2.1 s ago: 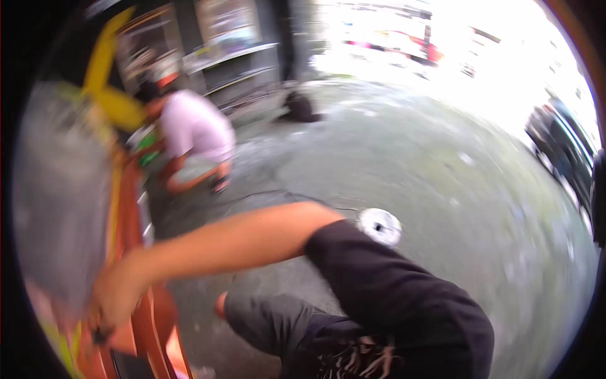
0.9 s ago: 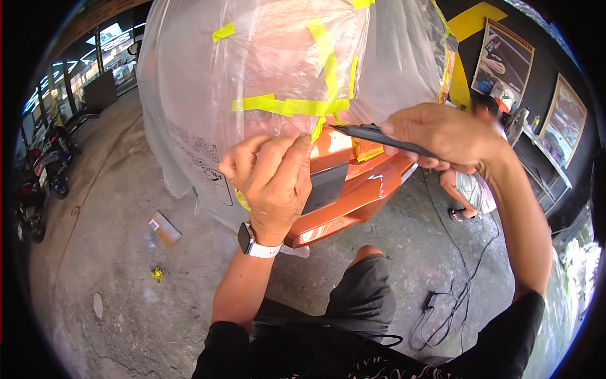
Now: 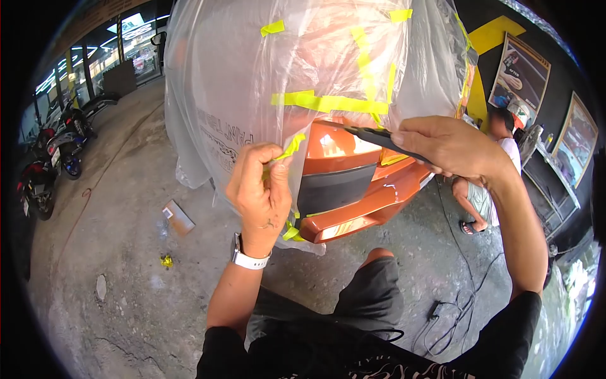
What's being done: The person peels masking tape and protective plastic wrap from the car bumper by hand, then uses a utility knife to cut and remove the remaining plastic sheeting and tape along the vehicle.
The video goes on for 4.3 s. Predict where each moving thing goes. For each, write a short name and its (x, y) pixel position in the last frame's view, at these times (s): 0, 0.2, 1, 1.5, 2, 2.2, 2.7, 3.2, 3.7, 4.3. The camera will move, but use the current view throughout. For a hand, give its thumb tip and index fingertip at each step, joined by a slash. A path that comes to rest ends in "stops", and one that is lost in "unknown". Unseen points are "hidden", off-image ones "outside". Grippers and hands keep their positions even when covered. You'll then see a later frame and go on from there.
black utility knife: (381, 139) (376, 140) (305, 155) (280, 195) (330, 236) (341, 238) (330, 238) (284, 223) (337, 252) (330, 256)
piece of clear plastic with yellow tape and orange overspray: (289, 182) (287, 188) (230, 201) (230, 221) (256, 232) (256, 232) (256, 232) (285, 252) (287, 271) (297, 269)
large printed translucent plastic sheet: (227, 109) (227, 109) (227, 109) (227, 109) (227, 109) (227, 109) (234, 147) (234, 148) (238, 151) (245, 149)
left hand: (280, 154)/(275, 153) (273, 164)/(269, 163) (195, 194)/(194, 183) (191, 224)/(195, 221) (191, 264)/(197, 261) (197, 244)/(180, 234) (273, 220)/(268, 226) (269, 234)/(266, 241) (274, 249)/(278, 246) (288, 260)/(288, 268)
right hand: (394, 138)/(410, 156) (396, 138)/(410, 161) (334, 179)/(344, 165) (310, 215)/(302, 200) (348, 258)/(349, 240) (355, 260)/(359, 246) (349, 253)/(350, 240) (316, 234)/(310, 225) (357, 268)/(357, 257) (343, 266)/(342, 255)

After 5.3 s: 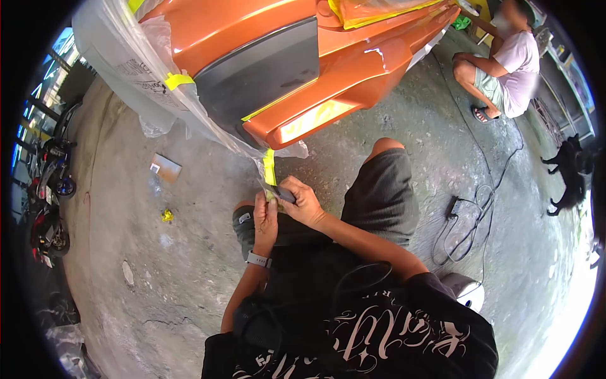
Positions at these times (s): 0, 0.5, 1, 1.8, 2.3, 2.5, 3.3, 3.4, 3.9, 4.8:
black utility knife: (282, 194) (294, 194) (311, 184) (342, 167) (345, 171) (345, 172) (415, 160) (428, 159) (396, 137) (366, 195)
piece of clear plastic with yellow tape and orange overspray: (269, 180) (281, 184) (296, 169) (319, 157) (328, 158) (329, 159) (335, 159) (331, 158) (312, 160) (327, 160)
large printed translucent plastic sheet: (142, 76) (145, 72) (189, 87) (413, 33) stops
left hand: (273, 199)/(276, 195) (258, 166)/(256, 152) (249, 168)/(243, 171) (305, 152)/(302, 145) (327, 129)/(324, 134) (330, 131)/(326, 137) (322, 133)/(316, 137) (317, 136)/(312, 140) (305, 144)/(301, 148) (305, 197)/(310, 189)
right hand: (278, 197)/(278, 189) (294, 199)/(293, 189) (316, 190)/(317, 181) (340, 176)/(340, 173) (339, 183)/(339, 180) (336, 181)/(338, 180) (405, 154)/(403, 158) (420, 151)/(417, 153) (386, 129)/(388, 134) (326, 119)/(324, 121)

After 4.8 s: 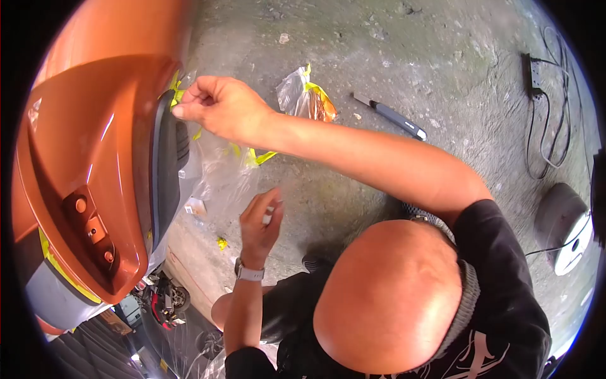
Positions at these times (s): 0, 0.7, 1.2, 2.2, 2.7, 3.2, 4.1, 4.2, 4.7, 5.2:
piece of clear plastic with yellow tape and orange overspray: (248, 156) (248, 142) (236, 143) (272, 151) (230, 207) (254, 193) (444, 44) (477, 5) (449, 39) (449, 39)
large printed translucent plastic sheet: hidden hidden hidden hidden (105, 280) (121, 281) (105, 320) (75, 336) stops
left hand: (281, 204)/(279, 189) (265, 218)/(263, 206) (259, 217)/(257, 209) (197, 220)/(187, 216) (196, 241)/(191, 234) (209, 219)/(202, 223) (229, 227)/(216, 210) (234, 226)/(224, 209) (209, 239)/(211, 229) (129, 297)/(127, 306)
right hand: (182, 117)/(193, 111) (232, 91)/(235, 91) (187, 103)/(188, 89) (305, 117)/(309, 111) (295, 116)/(301, 94) (237, 210)/(234, 205) unknown

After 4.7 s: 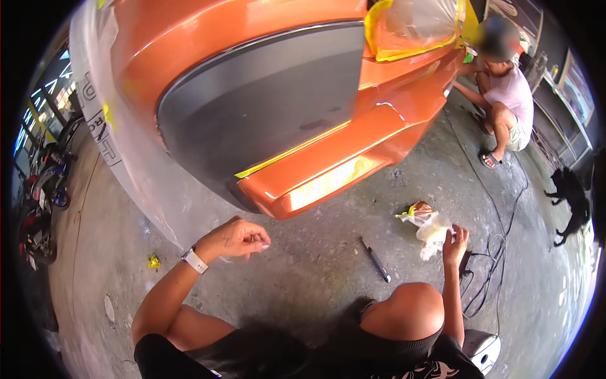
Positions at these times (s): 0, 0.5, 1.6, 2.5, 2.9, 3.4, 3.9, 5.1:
narrow strip of yellow masking tape: (294, 150) (294, 150) (294, 150) (294, 150) (294, 150) (297, 139) (323, 141) (399, 125)
left hand: (264, 248)/(264, 244) (208, 209)/(197, 211) (221, 185)/(221, 179) (229, 180)/(234, 174) (213, 189)/(244, 174) (217, 182)/(237, 165) (240, 132)/(274, 131) (336, 105)/(357, 99)
right hand: (448, 233)/(455, 226) (362, 192)/(361, 184) (359, 295)/(359, 295) (367, 294)/(367, 295) (371, 294)/(371, 295) (376, 295)/(376, 296) (384, 296)/(383, 297) (409, 295)/(411, 295)

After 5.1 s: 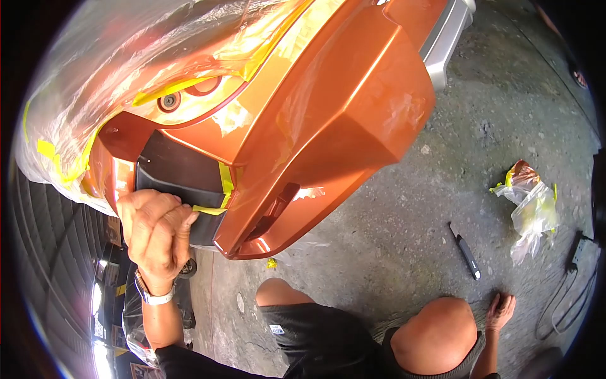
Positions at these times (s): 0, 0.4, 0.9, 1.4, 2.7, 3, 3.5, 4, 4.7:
narrow strip of yellow masking tape: (216, 209) (204, 192) (199, 187) (181, 183) (178, 191) (179, 193) (175, 194) (171, 189) (181, 165)
left hand: (189, 210)/(183, 209) (164, 187)/(156, 190) (153, 191)/(146, 192) (154, 196)/(145, 197) (161, 221)/(149, 218) (155, 214)/(148, 216) (153, 212)/(144, 216) (152, 213)/(146, 211) (163, 217)/(154, 214)
right hand: (501, 295)/(503, 296) (501, 296)/(504, 296) (501, 296)/(504, 296) (501, 295)/(505, 293) (551, 227)/(554, 212) (258, 247)/(241, 181) (240, 227)/(217, 175) (234, 202)/(220, 153) (497, 258)/(499, 251)

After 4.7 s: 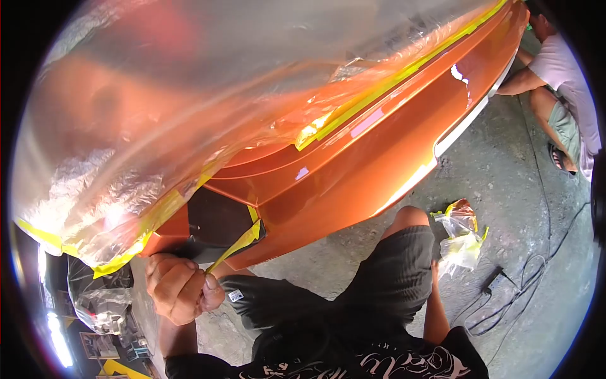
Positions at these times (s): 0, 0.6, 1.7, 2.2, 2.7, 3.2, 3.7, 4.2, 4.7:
black utility knife: hidden hidden (278, 314) (298, 294) (289, 284) (283, 280) (277, 282) (294, 295) (314, 282)
narrow strip of yellow masking tape: (241, 243) (242, 245) (232, 257) (239, 253) (240, 251) (239, 252) (238, 252) (238, 253) (242, 245)
left hand: (206, 272)/(201, 273) (223, 260)/(212, 274) (225, 269)/(206, 279) (224, 270)/(206, 283) (226, 270)/(208, 281) (225, 272)/(209, 281) (225, 271)/(208, 281) (224, 269)/(205, 280) (213, 264)/(204, 279)
right hand: (424, 263)/(426, 258) (414, 262)/(415, 259) (351, 322)/(342, 295) (332, 332)/(324, 297) (312, 332)/(304, 289) (308, 331)/(298, 286) (302, 343)/(294, 298) (316, 354)/(305, 313) (348, 339)/(336, 295)

